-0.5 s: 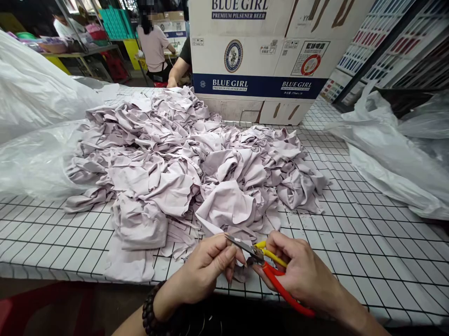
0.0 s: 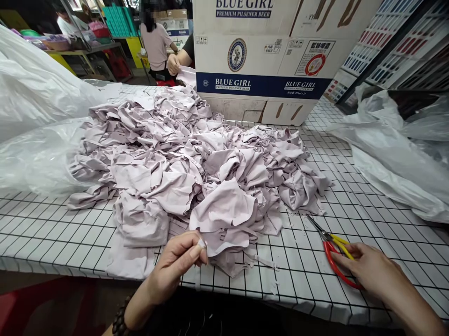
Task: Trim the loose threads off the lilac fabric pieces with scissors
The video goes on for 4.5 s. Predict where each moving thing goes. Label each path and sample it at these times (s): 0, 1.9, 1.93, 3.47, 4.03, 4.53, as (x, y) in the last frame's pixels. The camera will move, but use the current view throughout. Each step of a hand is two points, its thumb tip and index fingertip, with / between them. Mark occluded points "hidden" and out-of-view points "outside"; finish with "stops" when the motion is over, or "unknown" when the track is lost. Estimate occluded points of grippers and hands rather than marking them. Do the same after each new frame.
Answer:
red and yellow handled scissors: (330, 243) (435, 320) (435, 320) (435, 320) (328, 242) (314, 248)
lilac fabric piece: (222, 219) (211, 266) (206, 266) (198, 233) (201, 236) (202, 237)
right hand: (336, 246)/(349, 256) (295, 231)/(294, 251) (293, 234)/(292, 253) (219, 246)/(210, 242) (324, 250)/(328, 249) unknown

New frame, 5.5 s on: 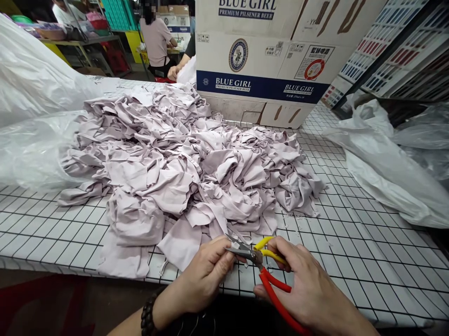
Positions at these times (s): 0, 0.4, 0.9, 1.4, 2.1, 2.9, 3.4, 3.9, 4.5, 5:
red and yellow handled scissors: (265, 263) (265, 268) (264, 270) (264, 273) (340, 258) hidden hidden hidden (340, 255) (340, 255)
lilac fabric piece: (196, 233) (196, 233) (194, 234) (194, 235) (205, 241) (166, 107) hidden hidden hidden hidden
lilac fabric piece: (163, 182) (163, 182) (163, 182) (163, 182) (163, 182) (163, 182) (158, 187) (244, 225) (233, 224) (222, 223)
left hand: (234, 252)/(239, 270) (233, 254)/(241, 270) (233, 254)/(242, 275) (231, 257)/(239, 278) (194, 236)/(199, 256) unknown
right hand: (257, 284)/(267, 260) (258, 287)/(267, 267) (260, 284)/(275, 277) (254, 279)/(279, 278) (328, 251)/(333, 259) (155, 67)/(159, 79) (165, 180)/(170, 177) unknown

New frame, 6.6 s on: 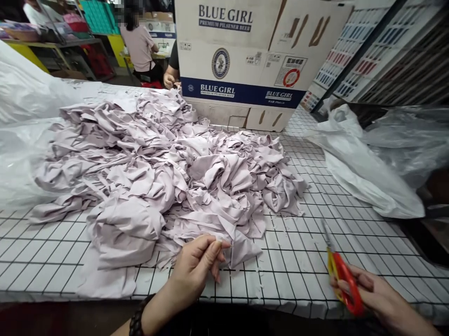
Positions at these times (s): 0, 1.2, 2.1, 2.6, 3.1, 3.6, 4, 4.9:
red and yellow handled scissors: (337, 266) (244, 265) (242, 270) (278, 248) (301, 260) stops
lilac fabric piece: (216, 235) (201, 230) (201, 232) (207, 238) (207, 251) (193, 252) (202, 277) (202, 259)
left hand: (221, 244)/(229, 250) (216, 254)/(217, 272) (214, 257)/(222, 271) (212, 260)/(218, 275) (198, 298)/(200, 318) (172, 305)/(178, 323) (173, 256)/(181, 258) (230, 267)/(241, 273)
right hand: (328, 272)/(330, 275) (242, 287)/(252, 265) (241, 279)/(260, 276) (268, 245)/(283, 253) (275, 239)/(276, 239) (238, 208)/(242, 210) (300, 227)/(298, 222) (257, 271)/(249, 253)

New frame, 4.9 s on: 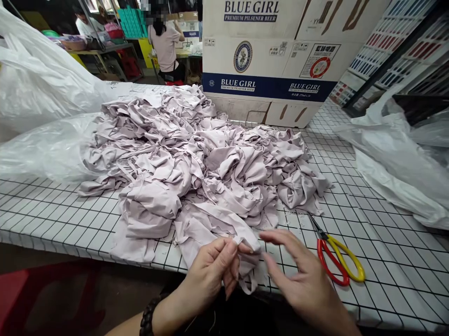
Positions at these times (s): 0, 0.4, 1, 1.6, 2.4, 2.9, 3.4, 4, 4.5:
red and yellow handled scissors: (328, 245) (328, 245) (328, 245) (328, 245) (340, 265) (276, 251) (266, 251) (267, 255) (267, 255)
lilac fabric piece: (214, 233) (205, 227) (207, 223) (209, 224) (205, 224) stops
left hand: (239, 244)/(250, 254) (232, 249)/(240, 271) (226, 243)/(239, 263) (225, 236)/(233, 250) (241, 237)/(251, 252) (240, 239)/(242, 262) (237, 243)/(237, 263) (238, 244)/(238, 266) (239, 242)/(246, 259)
right hand: (266, 255)/(260, 238) (238, 241)/(225, 229) (238, 245)/(249, 254) (278, 235)/(277, 231) (343, 287)/(350, 283) (270, 279)/(278, 258) (261, 275)/(270, 255) (262, 274)/(280, 272) (259, 270)/(283, 271)

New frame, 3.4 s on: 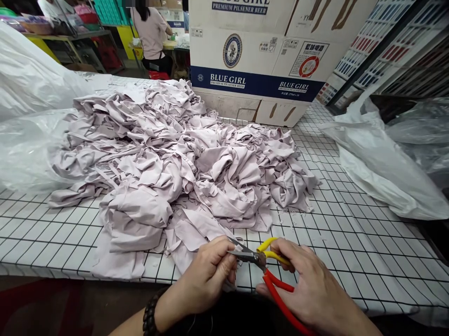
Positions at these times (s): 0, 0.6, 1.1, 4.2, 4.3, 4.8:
red and yellow handled scissors: (267, 265) (268, 268) (268, 268) (327, 257) stops
lilac fabric piece: hidden hidden hidden (217, 219) (219, 220) (209, 232)
left hand: (234, 253)/(235, 274) (236, 254)/(237, 277) (237, 253)/(244, 269) (218, 227)/(220, 216) (219, 229)/(221, 218) (213, 234)/(217, 244)
right hand: (259, 283)/(268, 260) (261, 282)/(278, 277) (258, 277)/(281, 277) unknown

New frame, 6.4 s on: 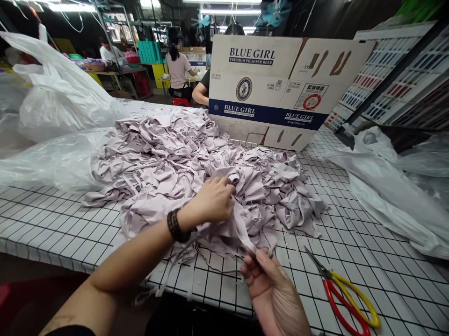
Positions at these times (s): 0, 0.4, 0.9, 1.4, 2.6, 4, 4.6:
red and yellow handled scissors: (333, 283) (333, 283) (333, 283) (333, 283) hidden (259, 268) (258, 269)
lilac fabric piece: (235, 217) (218, 223) (211, 226) stops
left hand: (234, 208)/(236, 206) (231, 250)/(248, 279) (234, 263)/(243, 267) (218, 254)/(226, 274) (233, 243)/(245, 252) (233, 250)/(242, 271) (230, 250)/(238, 271)
right hand: (260, 251)/(263, 250) (251, 260)/(253, 267) (256, 269)/(263, 283) (225, 245)/(214, 238) unknown

